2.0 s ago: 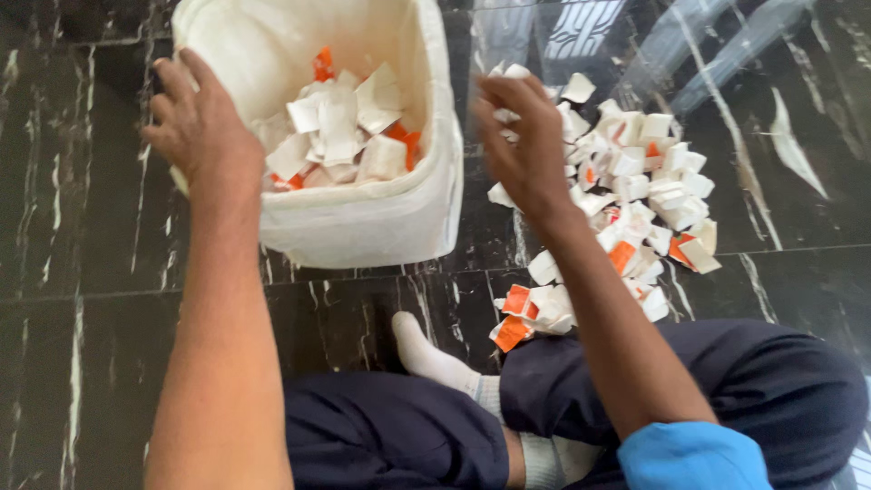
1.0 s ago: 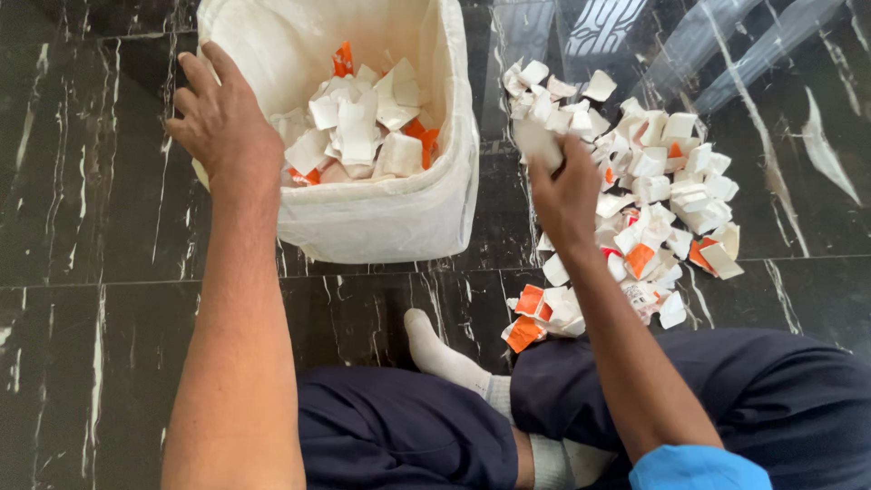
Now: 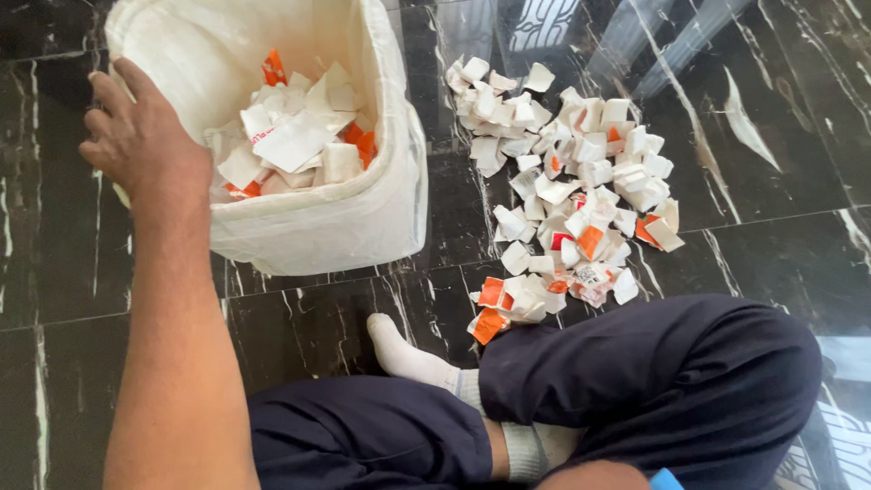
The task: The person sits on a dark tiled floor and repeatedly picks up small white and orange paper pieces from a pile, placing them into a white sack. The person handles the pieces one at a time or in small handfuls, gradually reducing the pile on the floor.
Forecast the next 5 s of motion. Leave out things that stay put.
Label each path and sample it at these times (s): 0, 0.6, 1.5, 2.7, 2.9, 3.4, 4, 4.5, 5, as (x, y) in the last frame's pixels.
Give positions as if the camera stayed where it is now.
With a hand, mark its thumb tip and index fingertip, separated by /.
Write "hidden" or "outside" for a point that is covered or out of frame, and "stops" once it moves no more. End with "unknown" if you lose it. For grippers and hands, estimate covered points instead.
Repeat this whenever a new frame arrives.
torn orange and white paper piece: (589, 241) (564, 234) (532, 225) (223, 134) stops
small white paper piece: hidden hidden (469, 232) (469, 232) (468, 229) (469, 194) (277, 158) stops
pointed white paper piece: hidden hidden hidden hidden hidden (468, 247) (468, 247) (473, 249) (443, 201)
left hand: (195, 162)/(110, 65) (191, 161)/(111, 61) (186, 156)/(107, 60) (178, 152)/(106, 57) (175, 153)/(100, 55) (178, 157)/(102, 59) stops
right hand: (409, 327)/(368, 398) (550, 218)/(581, 176) (542, 214)/(543, 208) (469, 232)/(470, 208) (465, 249)/(477, 226) (471, 199)/(476, 195) (436, 198)/(437, 189) (484, 250)/(476, 241) (471, 191)/(479, 194)

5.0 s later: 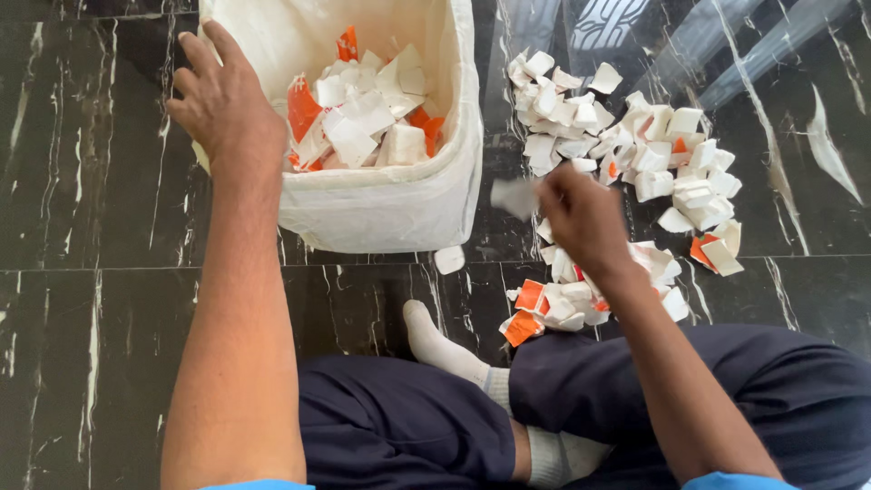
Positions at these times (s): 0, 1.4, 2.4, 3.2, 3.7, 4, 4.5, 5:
pointed white paper piece: (516, 197) (369, 139) stops
curved white paper piece: hidden (524, 205) (368, 108) stops
folded white paper square: hidden hidden (550, 231) (509, 111) (335, 71) stops
small white paper square: hidden hidden hidden (550, 232) (550, 232) (546, 230) (515, 125) (347, 107)
right hand: (543, 191)/(550, 194) (521, 210)/(529, 197) (555, 240)/(556, 214) (538, 81)/(542, 53) (543, 171)/(546, 155) (552, 242)/(549, 215) (530, 118)/(532, 102) (574, 160)/(585, 144)

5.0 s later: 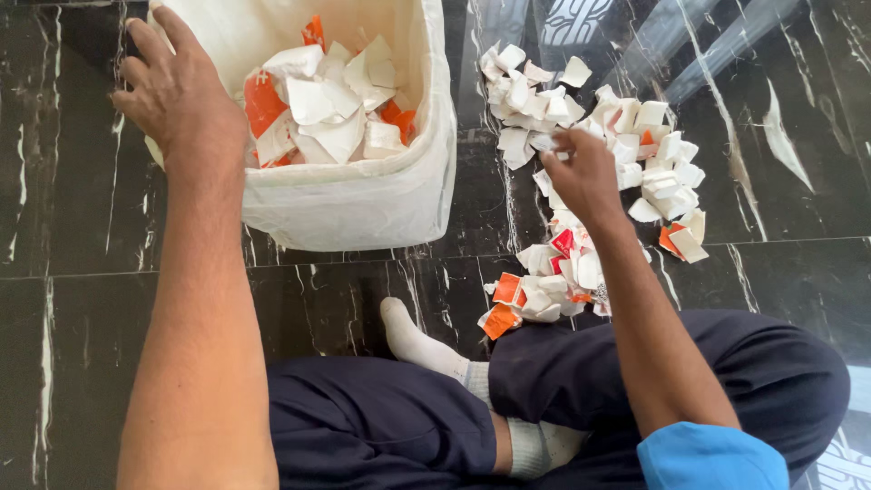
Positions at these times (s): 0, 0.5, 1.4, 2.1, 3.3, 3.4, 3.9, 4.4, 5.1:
cream paper piece: (557, 196) (552, 198) (363, 140) stops
white paper piece with blue logo: (548, 178) (548, 178) (537, 177) (548, 115) (335, 91) stops
orange paper piece with white stripe: (509, 290) (509, 290) (509, 290) (509, 290) (502, 285) (503, 285) (532, 201) (315, 124) (315, 124)
left hand: (223, 121)/(153, 12) (219, 120)/(155, 11) (216, 121)/(152, 10) (210, 118)/(144, 8) (220, 118)/(151, 15) (218, 117)/(155, 14) (224, 112)/(161, 23) (206, 103)/outside (215, 107)/outside
right hand: (544, 154)/(555, 137) (559, 208)/(563, 202) (531, 172)/(542, 153) (558, 125)/(557, 138) (515, 296)/(513, 267) (514, 291)/(513, 268) (545, 191)/(546, 192) (486, 166)/(485, 169) (490, 244)/(492, 243)

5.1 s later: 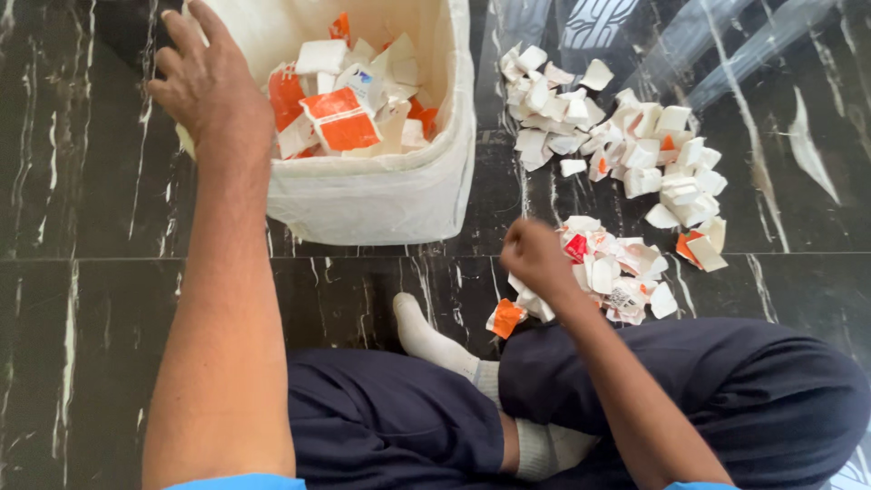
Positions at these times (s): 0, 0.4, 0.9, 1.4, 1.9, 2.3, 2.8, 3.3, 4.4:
orange paper square: (506, 317) (506, 317) (504, 320) (481, 216) (445, 52) (404, 59) stops
crumpled white paper piece: hidden hidden hidden hidden hidden hidden hidden (533, 250) (375, 75)
left hand: (247, 102)/outside (249, 103)/outside (251, 107)/(217, 50) (249, 108)/(207, 31) (254, 117)/(194, 18) (255, 94)/(205, 26) (249, 106)/(196, 18) (243, 95)/(195, 7) (250, 107)/(195, 9)
right hand: (506, 244)/(508, 243) (467, 77)/(479, 62) (511, 340)/(510, 301) (509, 268)/(513, 269) (465, 53)/(456, 37) (514, 186)/(517, 171) (514, 282)/(526, 253) (521, 253)/(538, 231) (515, 273)/(527, 257)

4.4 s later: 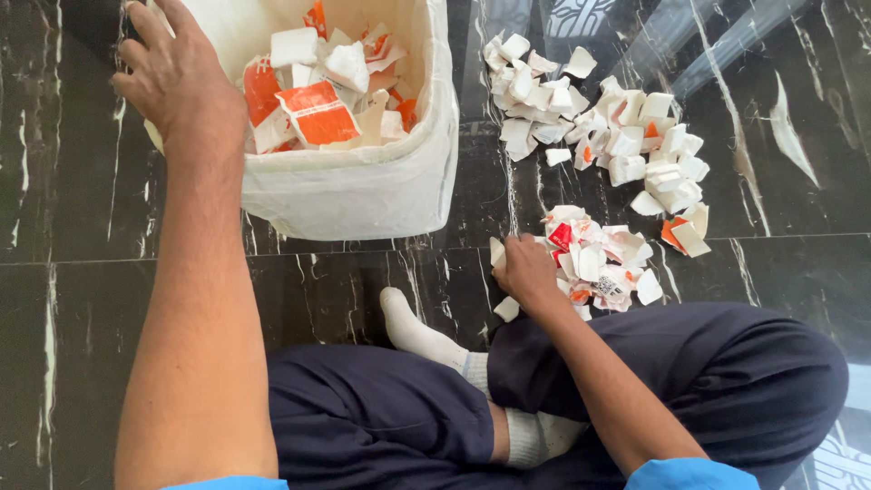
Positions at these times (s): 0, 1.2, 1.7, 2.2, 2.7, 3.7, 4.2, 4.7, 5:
angular off-white paper piece: (498, 253) (334, 125) stops
small rounded white paper piece: (506, 309) (505, 311) (500, 84) (400, 97) stops
red paper piece: (561, 237) (561, 237) (561, 237) (561, 237) (549, 203) (518, 115) (338, 35) stops
left hand: (218, 101)/outside (226, 103)/(186, 40) (211, 102)/(160, 4) (214, 100)/(184, 43) (214, 109)/(171, 26) (212, 104)/(165, 14) (222, 105)/(186, 35) (220, 106)/(169, 12) (220, 105)/(167, 9)
right hand: (500, 267)/(511, 250) (505, 323)/(518, 295) (489, 107)/(510, 68) (539, 153)/(544, 143) (541, 246)/(554, 222) (546, 104)/(536, 102) (534, 133)/(539, 117) (548, 224)/(564, 212) (549, 207)/(556, 210)

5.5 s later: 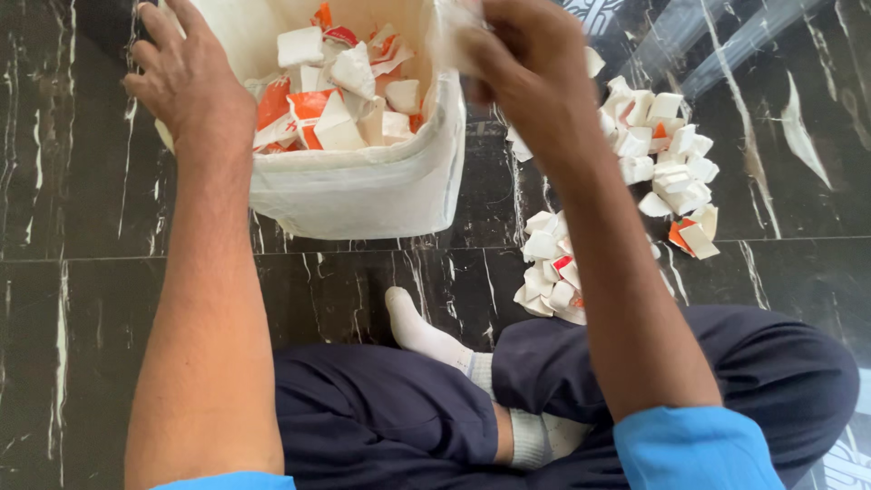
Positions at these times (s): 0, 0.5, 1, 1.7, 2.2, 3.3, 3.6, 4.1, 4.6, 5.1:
thin white paper piece: (452, 34) (385, 53) (385, 53) (385, 53) (385, 53) hidden hidden hidden hidden hidden
white printed paper scrap: hidden hidden (535, 233) (334, 24) (334, 24) hidden hidden hidden hidden hidden
off-white paper square: hidden hidden hidden (534, 226) (535, 233) (354, 28) (342, 79) stops
orange and white paper scrap: hidden hidden hidden hidden hidden hidden hidden hidden (535, 202) (351, 23)
left hand: (227, 104)/outside (236, 102)/(199, 45) (232, 101)/(185, 13) (221, 97)/outside (233, 104)/(197, 38) (229, 105)/outside (231, 95)/(198, 30) (230, 102)/(187, 14) (230, 104)/(183, 15) (237, 109)/(175, 5)
right hand: (471, 31)/(464, 34) (533, 221)/(543, 189) (540, 239)/(543, 229) (440, 8)/outside (543, 245)/(539, 214) (394, 29)/outside (556, 155)/(559, 138) (562, 245)/(565, 225) (556, 186)/(547, 168) (419, 1)/outside

